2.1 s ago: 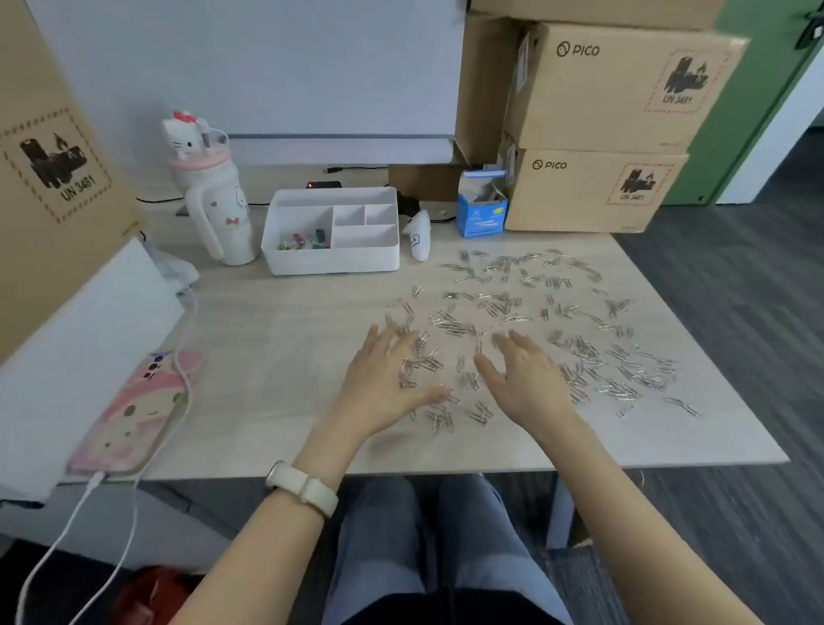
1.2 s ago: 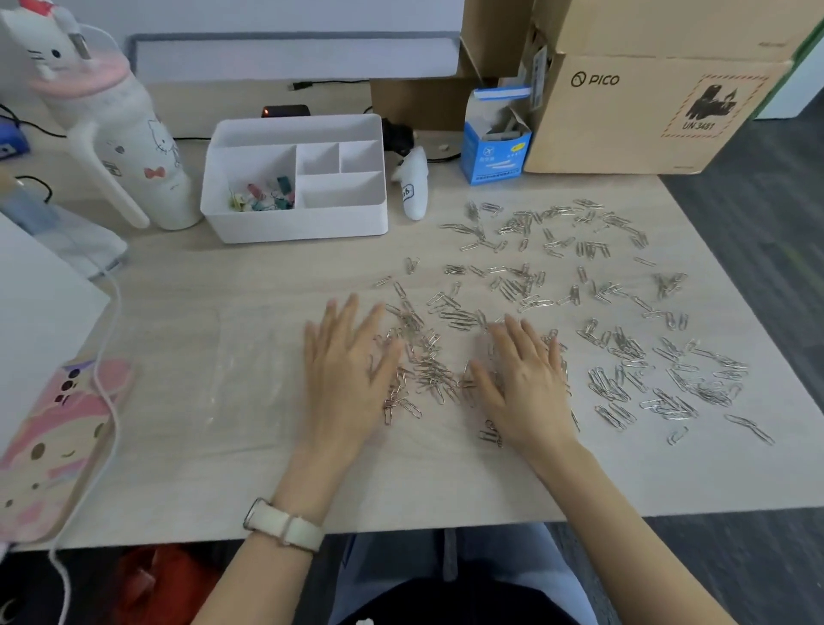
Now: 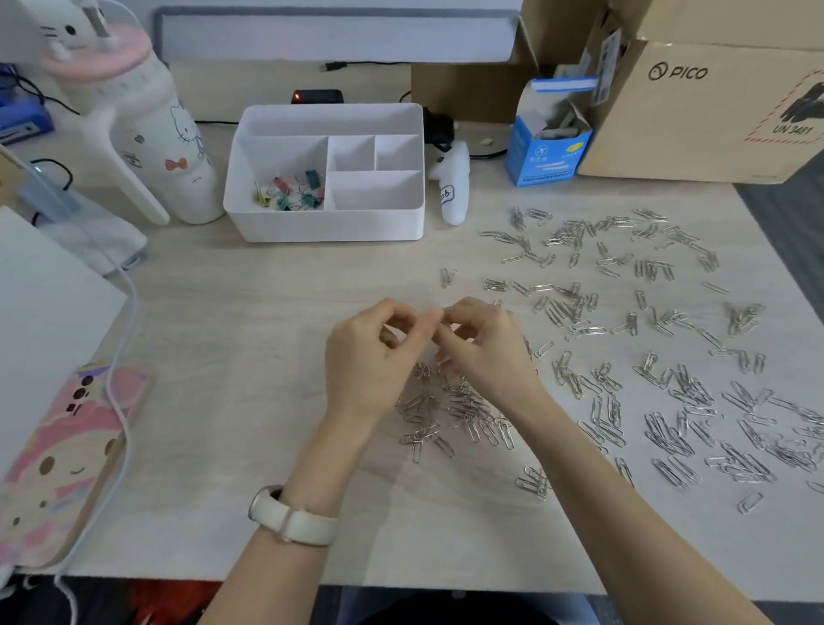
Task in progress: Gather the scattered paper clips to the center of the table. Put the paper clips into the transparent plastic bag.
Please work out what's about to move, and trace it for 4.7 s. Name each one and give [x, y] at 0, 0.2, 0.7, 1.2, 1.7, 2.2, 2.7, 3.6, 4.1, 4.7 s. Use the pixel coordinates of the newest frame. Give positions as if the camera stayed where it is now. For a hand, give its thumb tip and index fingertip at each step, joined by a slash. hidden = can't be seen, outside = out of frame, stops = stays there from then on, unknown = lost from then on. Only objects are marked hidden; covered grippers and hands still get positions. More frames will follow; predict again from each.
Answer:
transparent plastic bag: [415, 371] [420, 359] [411, 350] [373, 327] [366, 337] [274, 402] stops
handful of silver paper clips: hidden hidden hidden hidden hidden hidden hidden [520, 388] [502, 363] [569, 352]
loose silver paper clips: [599, 354] [599, 354] [599, 354] [599, 354] [599, 354] [589, 350] [599, 350] [617, 357] [643, 348] [643, 348]
left hand: [437, 306]/[424, 323] [429, 292]/[424, 308] [412, 296]/[405, 312] [369, 301]/[347, 322] [383, 331]/[347, 268] [482, 439]/[463, 314] [509, 389]/[489, 332] [551, 458]/[541, 333] [532, 379]/[524, 362] [595, 367]/[593, 351]
right hand: [430, 318]/[424, 332] [424, 316]/[414, 323] [423, 300]/[419, 310] [401, 278]/[408, 287] [377, 296]/[377, 306] [513, 321]/[504, 310] [545, 347]/[531, 336] [565, 348]/[553, 332] [567, 348]/[548, 334] [561, 326]/[557, 326]

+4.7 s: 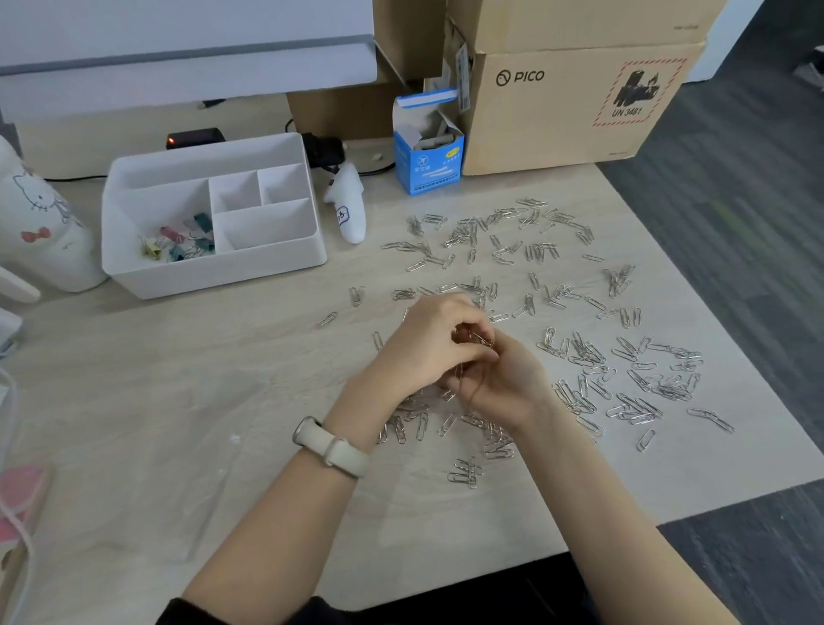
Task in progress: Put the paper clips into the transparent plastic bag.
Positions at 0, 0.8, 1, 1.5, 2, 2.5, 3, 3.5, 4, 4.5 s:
handful of silver paper clips: [471, 345] [517, 293] [521, 294] [532, 317] [545, 338] [529, 354] [491, 351] [479, 351] [479, 355] [500, 360]
loose silver paper clips: [541, 322] [519, 351] [520, 352] [528, 360] [537, 359] [552, 325] [552, 325] [523, 329] [526, 328] [537, 325]
left hand: [496, 355]/[492, 340] [478, 250]/[463, 220] [484, 268]/[482, 235] [517, 412]/[499, 326] [511, 402]/[505, 372] [479, 365]/[476, 358] [505, 363]/[513, 355] [425, 329]/[419, 295] [460, 446]/[423, 346] [446, 389]/[440, 376]
right hand: [461, 323]/[454, 325] [512, 272]/[490, 268] [517, 273]/[494, 266] [529, 291]/[504, 283] [539, 313]/[515, 303] [528, 329]/[500, 321] [482, 334]/[485, 326] [474, 323]/[448, 319] [474, 326]/[447, 320] [493, 331]/[469, 325]

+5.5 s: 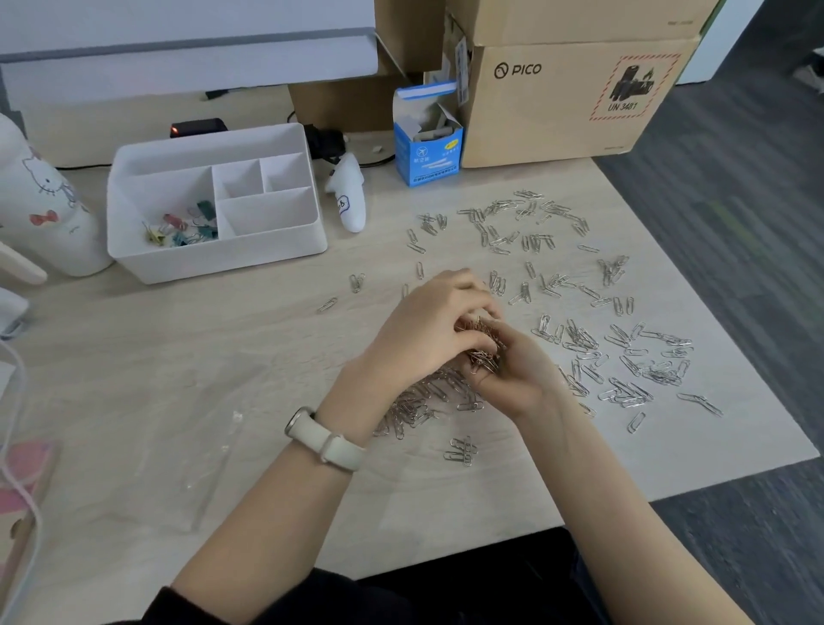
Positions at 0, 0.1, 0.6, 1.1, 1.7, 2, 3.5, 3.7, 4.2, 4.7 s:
transparent plastic bag: [196, 441] [196, 441] [196, 441] [206, 443] [268, 404] [297, 395] [261, 327] [242, 325] [250, 372] [282, 348]
handful of silver paper clips: [483, 350] [473, 343] [391, 341] [359, 351] [370, 352] [370, 353] hidden hidden hidden [274, 393]
loose silver paper clips: [547, 309] [547, 309] [547, 309] [547, 309] [547, 309] [547, 309] [547, 309] [547, 309] [547, 309] [532, 333]
left hand: [499, 343]/[501, 319] [473, 316]/[470, 295] [217, 312]/[207, 358] [207, 366]/[197, 390] [302, 335]/[282, 364] [338, 328]/[310, 361] [249, 290]/[214, 336] [216, 274]/[213, 332] [247, 294]/[268, 308] [391, 301]/[373, 269]
right hand: [474, 317]/[461, 310] [462, 317]/[443, 312] [376, 321]/[349, 320] [336, 333]/[307, 333] [346, 329]/[315, 334] [346, 330]/[327, 337] [304, 317]/[283, 322] [262, 330]/[234, 353] [368, 323]/[353, 318] [430, 323]/[418, 293]

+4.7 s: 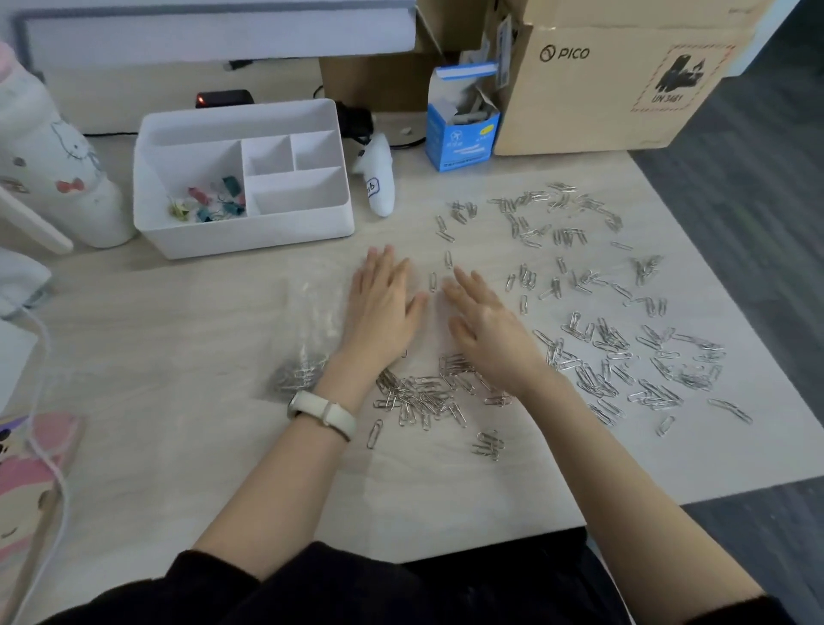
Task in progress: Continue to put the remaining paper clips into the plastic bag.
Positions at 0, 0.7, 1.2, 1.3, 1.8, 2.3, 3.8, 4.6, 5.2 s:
handful of silver paper clips: hidden hidden [487, 382] [484, 382] [479, 370] [479, 353] [563, 343] [548, 352] [538, 352]
loose silver paper clips: [554, 329] [567, 341] [588, 332] [588, 329] [580, 320] [580, 316] [577, 327] [581, 325] [583, 311]
left hand: [419, 289]/[401, 255] [456, 386]/[427, 324] [524, 431]/[468, 329] [521, 440]/[475, 328] [487, 390]/[472, 349] [513, 374]/[501, 345] [553, 435]/[529, 340] [485, 415]/[493, 367] [473, 364]/[474, 357]
right hand: [459, 314]/[447, 283] [506, 348]/[498, 337] [510, 367]/[496, 344] [520, 358]/[500, 336] [517, 346]/[496, 338] [535, 330]/[516, 318] [557, 315]/[538, 307] [541, 324]/[519, 316] [531, 324]/[509, 318]

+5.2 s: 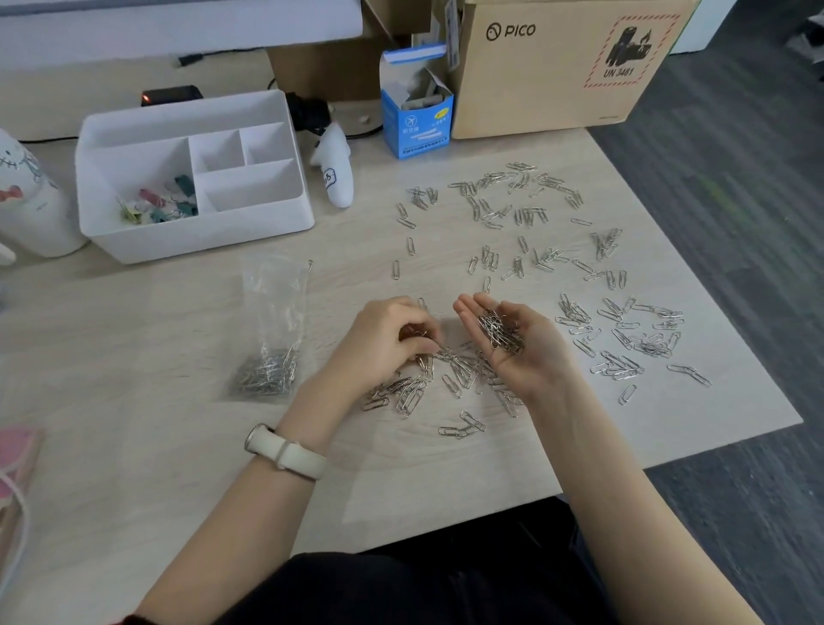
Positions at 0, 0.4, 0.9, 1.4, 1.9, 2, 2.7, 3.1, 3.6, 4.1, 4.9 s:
transparent plastic bag: [270, 329] [270, 329] [270, 329] [270, 329] [270, 329] [270, 329] [270, 329] [285, 334] [286, 351] [325, 363] [319, 358]
handful of silver paper clips: [264, 374] [264, 374] [264, 374] [264, 374] [264, 374] [264, 374] [264, 374] [264, 374] [271, 383] [292, 392] [283, 394]
handful of silver paper clips: [500, 331] [487, 334] [490, 320] [491, 324] [493, 327] [488, 327] [450, 322] [416, 310] [414, 295] [426, 316] [391, 316]
left hand: [437, 347]/[438, 340] [486, 325]/[489, 316] [440, 376]/[439, 292] [437, 377]/[438, 351] [435, 364]/[431, 346] [436, 353]/[432, 339] [445, 307]/[451, 291] [260, 251]/[254, 235] [321, 292]/[328, 296] [344, 313]/[356, 323] [346, 305]/[357, 314]
right hand: [492, 305]/[469, 299] [471, 301]/[459, 299] [480, 291]/[461, 289] [481, 297]/[460, 293] [484, 300]/[461, 295] [478, 301]/[456, 296] [431, 288]/[415, 282] [393, 286]/[368, 286] [388, 273]/[363, 269] [398, 298]/[371, 300] [372, 286]/[340, 315]

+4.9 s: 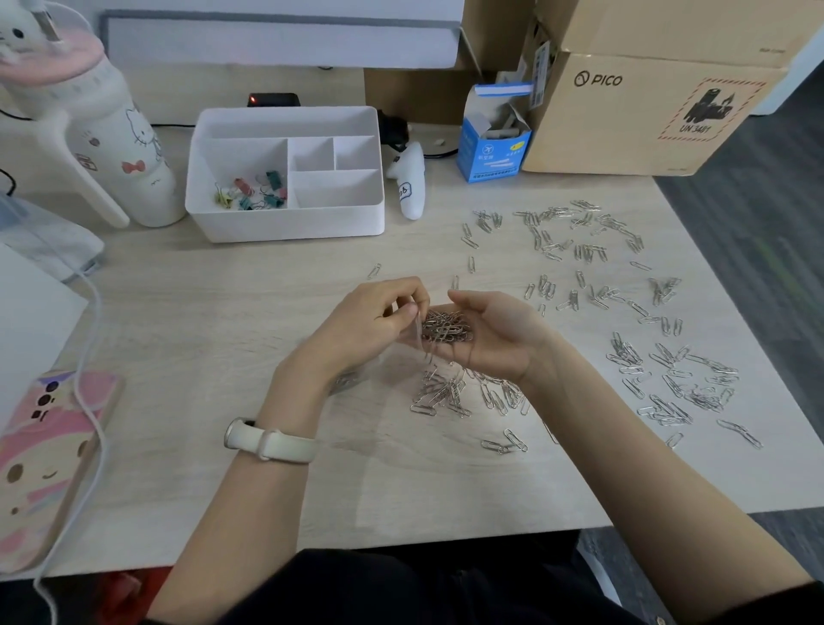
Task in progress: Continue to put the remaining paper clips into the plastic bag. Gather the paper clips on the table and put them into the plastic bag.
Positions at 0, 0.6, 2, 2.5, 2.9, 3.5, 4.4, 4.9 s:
transparent plastic bag: [380, 354] [373, 349] [307, 340] [306, 324] stops
handful of silver paper clips: [445, 327] [359, 366] [311, 374] [299, 359] stops
loose silver paper clips: [586, 322] [586, 322] [586, 322] [570, 342] [573, 347] [549, 359] [554, 364] [554, 373]
left hand: [416, 309]/[426, 319] [398, 295]/[408, 303] [268, 247]/[276, 237] [420, 292]/[404, 259] [458, 274]/[471, 259] [521, 247]/[512, 221] [536, 262]/[542, 251] [572, 256]/[563, 228]
right hand: [440, 296]/[406, 317] [439, 260]/[411, 294] [369, 290]/[355, 295] [468, 248]/[472, 228] [475, 250]/[472, 249] [548, 223]/[560, 209] [551, 253]/[541, 244] [616, 263]/[619, 260]

